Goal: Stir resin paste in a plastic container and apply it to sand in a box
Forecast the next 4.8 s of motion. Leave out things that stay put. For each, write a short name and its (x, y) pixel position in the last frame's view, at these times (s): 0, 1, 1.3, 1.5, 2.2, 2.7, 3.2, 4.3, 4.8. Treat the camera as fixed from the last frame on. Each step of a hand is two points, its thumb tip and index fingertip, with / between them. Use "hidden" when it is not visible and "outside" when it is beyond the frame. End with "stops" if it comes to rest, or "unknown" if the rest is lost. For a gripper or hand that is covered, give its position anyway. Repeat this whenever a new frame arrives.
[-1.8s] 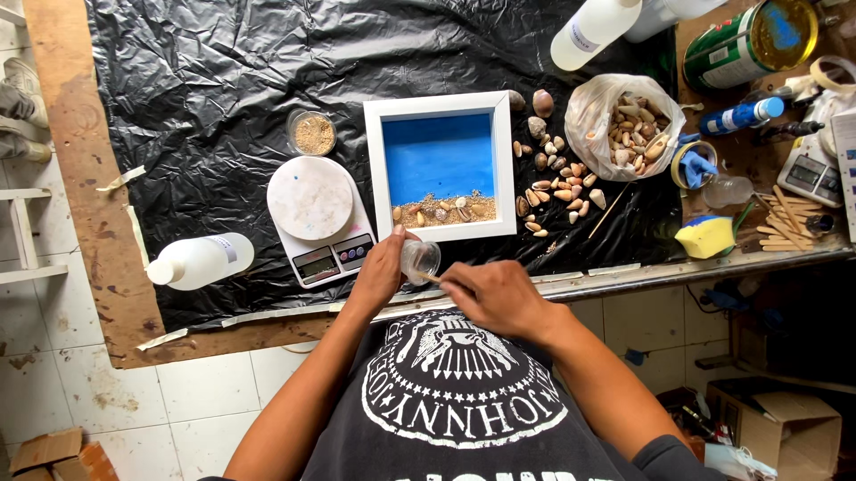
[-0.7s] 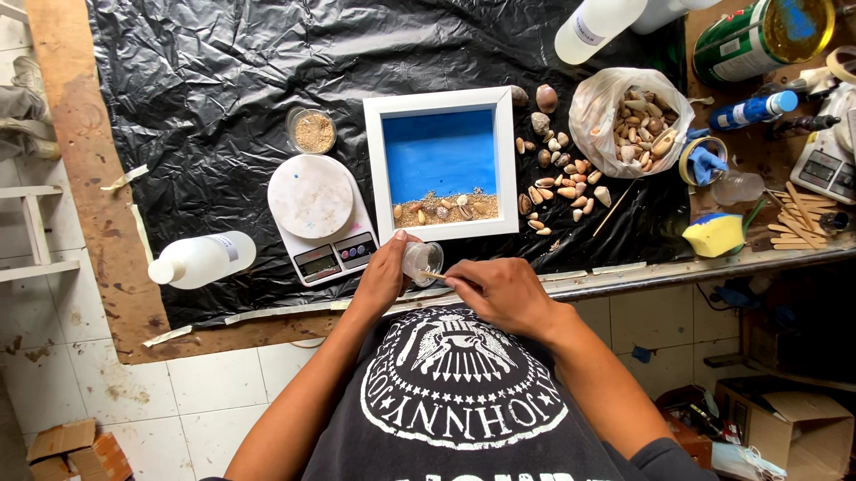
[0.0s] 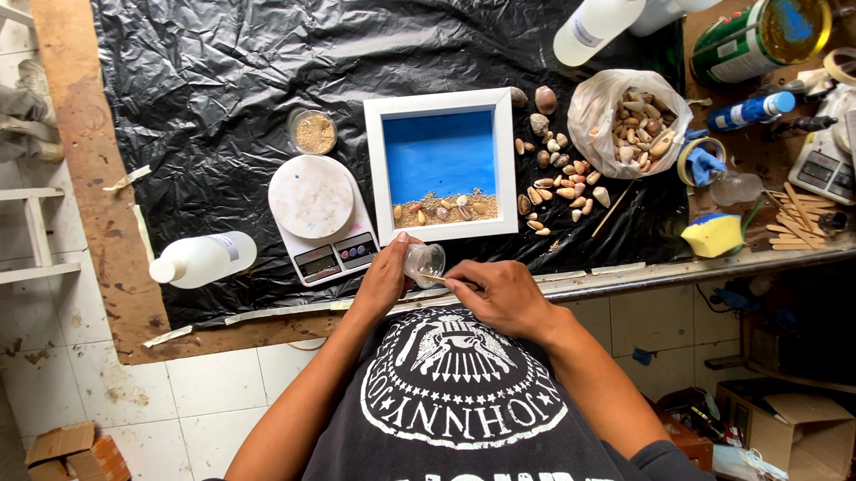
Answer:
small clear plastic cup: (424, 263) (420, 267) (414, 266) (410, 266) (391, 266) (389, 265) (384, 265) (351, 252) (346, 251)
wooden stirring stick: (436, 278) (431, 272) (435, 267) (438, 266) (420, 265) (417, 264) (413, 263) (374, 247) (370, 246)
left hand: (402, 234)/(429, 254) (402, 236)/(430, 251) (399, 231)/(430, 247) (393, 231)/(426, 245) (371, 228)/(406, 243) (367, 229)/(403, 243) (362, 228)/(400, 242) (327, 215)/(368, 227) (321, 213)/(366, 225)
right hand: (451, 282)/(445, 280) (446, 269)/(437, 268) (441, 271)/(430, 254) (464, 246)/(439, 231) (453, 205)/(435, 203) (447, 199)/(430, 196) (485, 189)/(475, 169) (552, 252)/(581, 276) (559, 252)/(580, 276)

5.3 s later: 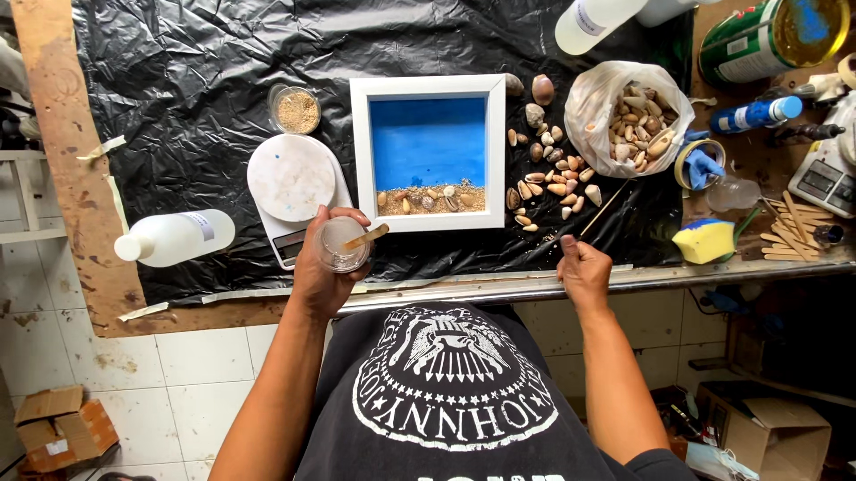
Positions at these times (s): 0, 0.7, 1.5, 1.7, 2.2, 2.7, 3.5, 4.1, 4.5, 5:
small clear plastic cup: (341, 246) (358, 259) (389, 264) (421, 256) (438, 238) (431, 241) (384, 252) (362, 239) (373, 237) (429, 249)
wooden stirring stick: (365, 239) (377, 252) (414, 254) (445, 247) (460, 216) (458, 239) (411, 252) (383, 241) (395, 236) (463, 242)
left hand: (320, 206)/(363, 220) (330, 225)/(376, 233) (359, 230)/(402, 237) (391, 223)/(426, 231) (411, 209)/(442, 216) (405, 207)/(440, 217) (364, 217)/(400, 232) (340, 204)/(379, 216) (351, 205)/(388, 215) (400, 220)/(432, 226)
right hand: (566, 234)/(560, 270) (562, 249)/(557, 286) (525, 262)/(527, 262) (498, 251)/(492, 204) (489, 227)/(479, 222) (481, 236)/(463, 230) (626, 279)/(625, 252) (630, 348)/(611, 363) (715, 290)/(700, 288) (483, 257)/(475, 226)

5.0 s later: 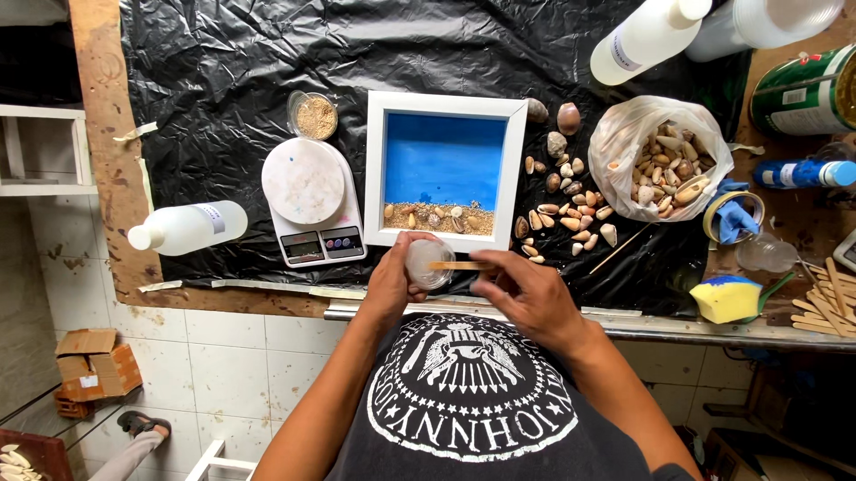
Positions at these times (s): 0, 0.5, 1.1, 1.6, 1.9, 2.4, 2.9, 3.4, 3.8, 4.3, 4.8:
small clear plastic cup: (428, 265) (447, 238) (451, 246) (449, 237) (448, 236) (447, 234) (450, 226) (451, 222) (448, 214) (447, 207) (439, 206)
wooden stirring stick: (459, 266) (470, 237) (463, 241) (475, 231) (466, 223) (468, 228) (477, 220) (471, 207) (478, 208) (492, 204) (484, 199)
left hand: (402, 233)/(435, 241) (421, 206)/(452, 216) (428, 213)/(459, 221) (424, 208)/(455, 216) (419, 206)/(451, 215) (420, 202)/(450, 212) (424, 197)/(455, 206) (425, 194)/(454, 202) (424, 188)/(453, 196) (423, 183)/(451, 186) (411, 179)/(442, 182)
right hand: (477, 285)/(474, 251) (494, 238)/(477, 233) (483, 246)/(467, 235) (486, 236)/(470, 231) (484, 232)/(473, 227) (483, 227)/(472, 226) (498, 210)/(485, 213) (493, 204)/(481, 204) (504, 194)/(493, 196) (507, 196)/(500, 199) (499, 194)/(495, 196)

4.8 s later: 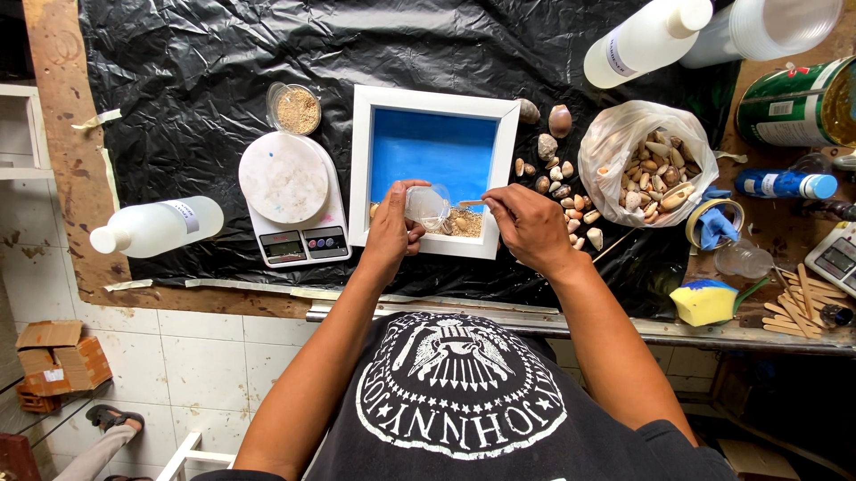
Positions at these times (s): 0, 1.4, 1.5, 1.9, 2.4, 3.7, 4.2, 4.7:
small clear plastic cup: (427, 208) (417, 213) (415, 214) (412, 217) (411, 216) (405, 220) stops
left hand: (398, 181)/(429, 184) (387, 188)/(420, 193) (384, 189)/(418, 192) (381, 191)/(414, 194) (380, 191)/(414, 192) (372, 195)/(408, 195) stops
right hand: (487, 198)/(484, 200) (487, 190)/(486, 191) (489, 187)/(488, 188) (481, 182)/(483, 183) (475, 179)/(479, 183) (465, 176)/(472, 178) (467, 178)/(474, 182) (468, 182)/(476, 185)

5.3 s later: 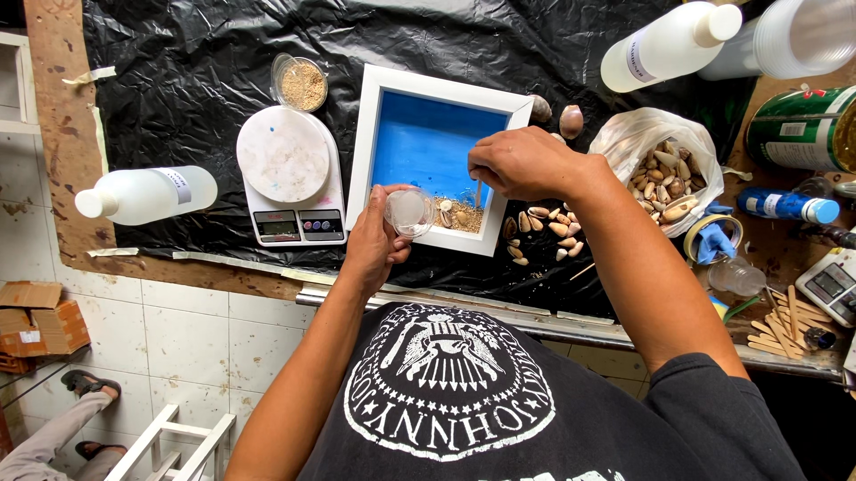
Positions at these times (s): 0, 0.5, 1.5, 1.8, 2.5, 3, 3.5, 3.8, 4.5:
small clear plastic cup: (408, 212) (411, 214) (412, 214) (410, 215) (412, 214) (412, 212) (416, 209) (431, 208) (437, 207)
wooden stirring stick: (479, 192) (469, 180) (479, 194) (481, 193) (480, 194) (479, 188) (482, 172) (462, 187) (455, 194)
left hand: (375, 185)/(412, 188) (377, 186)/(413, 188) (379, 187)/(415, 189) (379, 188)/(415, 190) (379, 187)/(414, 190) (379, 185)/(415, 188) (384, 184)/(418, 187) (400, 183)/(431, 186) (407, 183)/(438, 186)
right hand: (480, 172)/(487, 175) (472, 158)/(479, 164) (479, 172)/(483, 178) (481, 173)/(486, 176) (479, 172)/(486, 178) (480, 166)/(485, 171) (492, 148)/(500, 150) (484, 179)/(475, 177) (482, 188)/(470, 186)

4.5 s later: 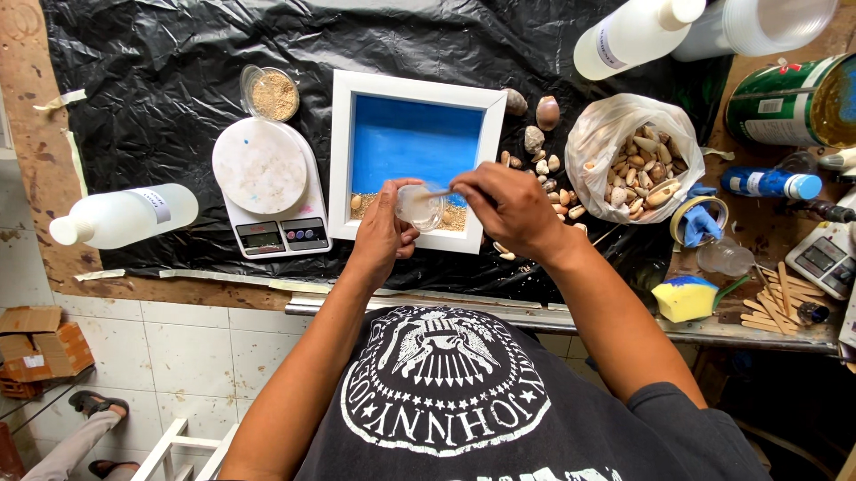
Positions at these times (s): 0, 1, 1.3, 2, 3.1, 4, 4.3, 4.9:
small clear plastic cup: (419, 207) (415, 204) (409, 199) (407, 197) (388, 204) (376, 220) (378, 219) (385, 216)
wooden stirring stick: (433, 194) (430, 190) (445, 190) (445, 188) (433, 184) (423, 183) (422, 178) (432, 181)
left hand: (386, 185)/(418, 186) (383, 176)/(416, 180) (377, 172)/(413, 175) (372, 173)/(408, 174) (351, 180)/(391, 181) (341, 195)/(380, 196) (343, 192)/(381, 194) (351, 190)/(391, 192)
right hand: (460, 185)/(448, 184) (456, 178)/(445, 179) (475, 170)/(465, 177) (460, 172)/(461, 175) (446, 163)/(447, 169) (437, 163)/(441, 167) (435, 156)/(440, 162) (446, 157)/(450, 165)

